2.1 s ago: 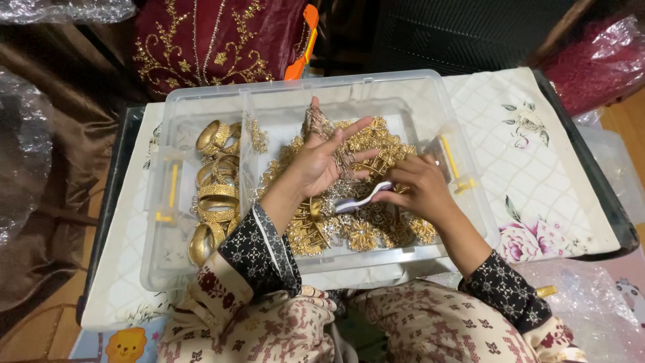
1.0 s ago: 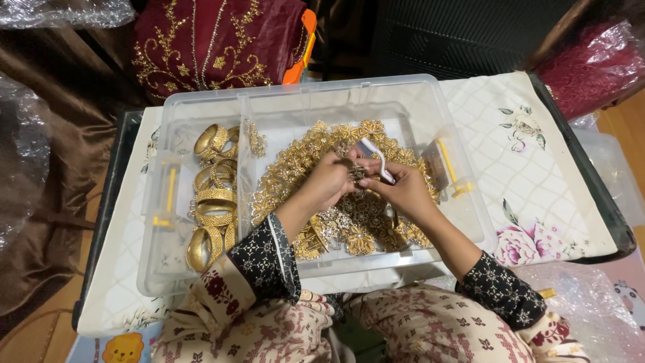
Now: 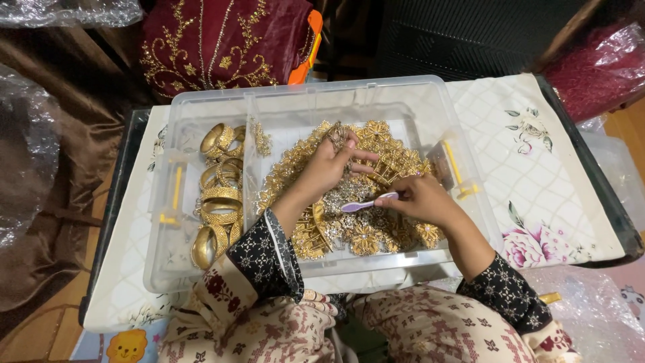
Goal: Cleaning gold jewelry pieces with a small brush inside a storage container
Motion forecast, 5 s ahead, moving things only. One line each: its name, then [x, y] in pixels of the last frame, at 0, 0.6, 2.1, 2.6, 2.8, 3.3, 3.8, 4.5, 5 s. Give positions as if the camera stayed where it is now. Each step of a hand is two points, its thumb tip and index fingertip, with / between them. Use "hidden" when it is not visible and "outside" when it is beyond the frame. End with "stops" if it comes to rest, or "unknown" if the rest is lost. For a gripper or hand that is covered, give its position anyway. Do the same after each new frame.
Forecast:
small purple and white brush: [369, 204] [386, 163] [363, 197] [366, 193] [376, 169] [368, 188] [388, 164] [380, 165] [375, 174]
ornate gold jewelry piece with gemstone: [341, 144] [345, 141] [348, 155] [342, 154] [346, 155] [353, 158] [358, 153] [353, 154] [361, 157]
left hand: [351, 138]/[359, 143] [357, 137]/[364, 150] [346, 130]/[370, 128] [342, 128]/[366, 127] [348, 134]/[371, 134] [359, 137]/[379, 129] [374, 155]/[389, 135] [350, 136]/[384, 135] [358, 146]/[386, 145]
right hand: [379, 202]/[392, 202] [393, 168]/[395, 174] [378, 197]/[382, 198] [383, 192]/[386, 194] [389, 180]/[389, 181] [385, 190]/[387, 187] [398, 172]/[399, 171] [396, 172]/[399, 169] [392, 177]/[396, 173]

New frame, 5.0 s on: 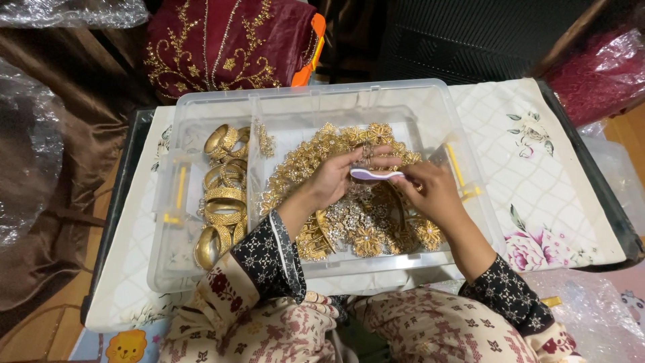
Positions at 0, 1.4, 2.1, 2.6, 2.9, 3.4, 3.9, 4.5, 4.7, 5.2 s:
small purple and white brush: [377, 176] [389, 164] [390, 161] [379, 172] [381, 168] [382, 170] [385, 173] [386, 163] [382, 166] [382, 172]
left hand: [360, 148]/[388, 148] [371, 166]/[387, 149] [365, 179]/[373, 163] [368, 178]/[377, 136] [377, 179]/[391, 158] [379, 188]/[398, 150] [361, 147]/[376, 136] [371, 181]/[385, 151] [368, 174]/[380, 140] [367, 173]/[382, 140]
right hand: [394, 180]/[398, 176] [402, 174]/[401, 180] [405, 170]/[404, 169] [400, 177]/[398, 175] [399, 175]/[398, 172] [399, 180]/[396, 176] [399, 178]/[396, 176] [401, 173]/[398, 175] [397, 179]/[394, 179] [400, 180]/[399, 185]

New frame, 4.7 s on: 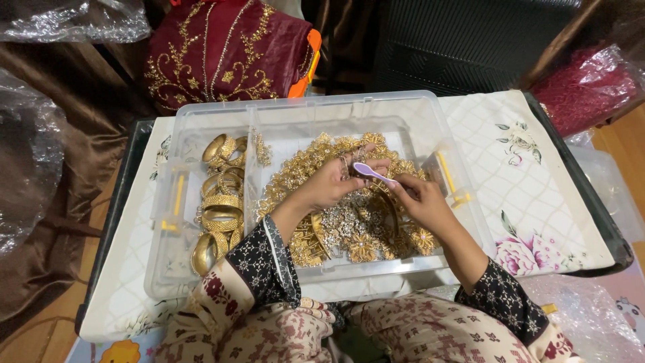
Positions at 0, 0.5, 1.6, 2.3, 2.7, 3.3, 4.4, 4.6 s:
small purple and white brush: [376, 174] [376, 181] [376, 185] [375, 184] [397, 167] [392, 178] [377, 185] [372, 186]
left hand: [362, 182]/[373, 150] [361, 181]/[376, 149] [364, 186]/[377, 142] [374, 204]/[385, 151] [361, 177]/[370, 145] [360, 160]/[370, 145] [367, 185]/[372, 169] [361, 191]/[368, 186]
right hand: [391, 187]/[388, 187] [393, 189]/[392, 193] [395, 189]/[394, 190] [393, 191]/[393, 188] [409, 177]/[404, 176] [406, 180]/[402, 188] [397, 188]/[396, 187] [393, 191]/[394, 191]

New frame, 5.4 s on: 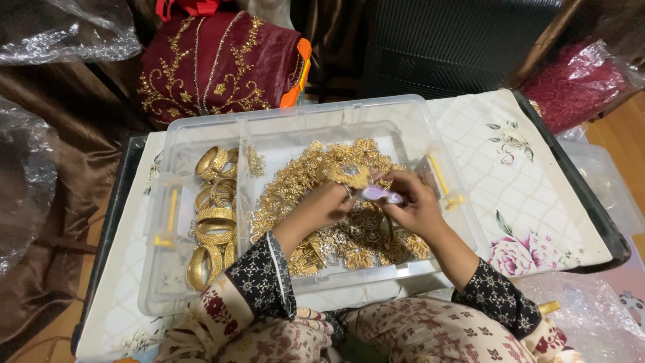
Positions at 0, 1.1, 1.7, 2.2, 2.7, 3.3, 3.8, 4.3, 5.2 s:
small purple and white brush: [383, 195] [378, 218] [383, 190] [372, 182] [366, 189] [367, 177] [344, 215] [364, 179] [357, 202]
ornate gold jewelry piece with gemstone: [350, 174] [362, 168] [353, 164] [353, 166] [341, 169] [337, 169] [332, 161] [338, 165] [341, 163]
left hand: [349, 204]/[343, 211] [373, 173]/[364, 206] [361, 174]/[348, 199] [349, 175]/[343, 184] [331, 151]/[336, 150] [324, 153]/[330, 152] [314, 148]/[323, 151] [320, 156]/[337, 163] [329, 144]/[343, 146]
right hand: [378, 198]/[383, 174] [385, 191]/[383, 185] [384, 195]/[385, 182] [386, 186]/[383, 187] [381, 194]/[379, 198] [380, 187]/[377, 192] [365, 220]/[362, 216] [377, 196]/[375, 194] [372, 215]/[372, 218]

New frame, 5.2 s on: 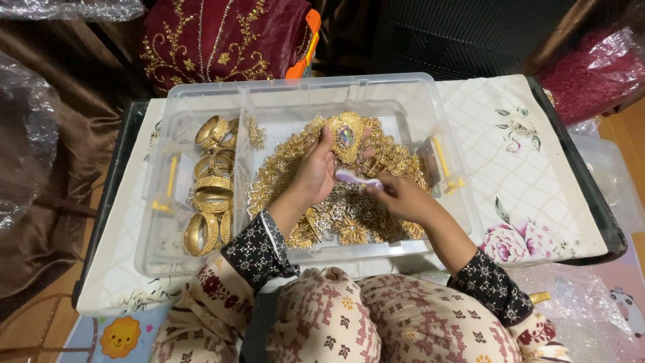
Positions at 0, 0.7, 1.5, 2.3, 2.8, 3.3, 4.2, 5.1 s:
left hand: [334, 115]/[349, 120] [334, 121]/[349, 124] [320, 131]/[336, 137] [333, 123]/[344, 126] [328, 116]/[340, 121] [330, 121]/[342, 126] [333, 116]/[343, 122] [331, 115]/[341, 123]
right hand: [374, 194]/[373, 197] [379, 196]/[380, 193] [379, 193]/[381, 190] [382, 193]/[385, 189] [382, 192]/[384, 191] [386, 192]/[385, 187] stops

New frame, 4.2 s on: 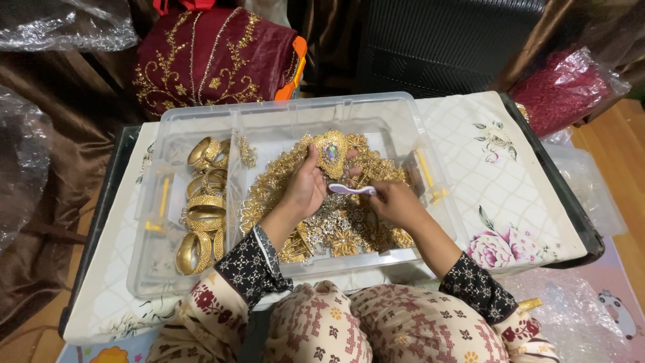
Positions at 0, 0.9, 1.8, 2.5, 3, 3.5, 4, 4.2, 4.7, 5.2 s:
small purple and white brush: [353, 191] [355, 190] [356, 193] [358, 188] [356, 197] [367, 178] [369, 162] [386, 145] [363, 167] [351, 177]
ornate gold jewelry piece with gemstone: [331, 153] [331, 153] [350, 166] [337, 155] [335, 156] [338, 158] [329, 150] [333, 156] [343, 163] [346, 164]
left hand: [318, 132]/[329, 138] [316, 131]/[327, 139] [337, 158]/[350, 174] [322, 139]/[339, 148] [320, 136]/[345, 153] [323, 141]/[335, 163] [308, 140]/[329, 151] [319, 138]/[345, 149] [346, 170]/[348, 182] [355, 190]/[351, 167]
right hand: [372, 202]/[374, 201] [372, 200]/[376, 199] [374, 202]/[372, 194] [376, 198]/[375, 188] [373, 206]/[373, 199] [371, 198]/[372, 191] [370, 190]/[376, 185] [383, 170]/[382, 170] [370, 180]/[377, 179] [364, 185]/[373, 182]

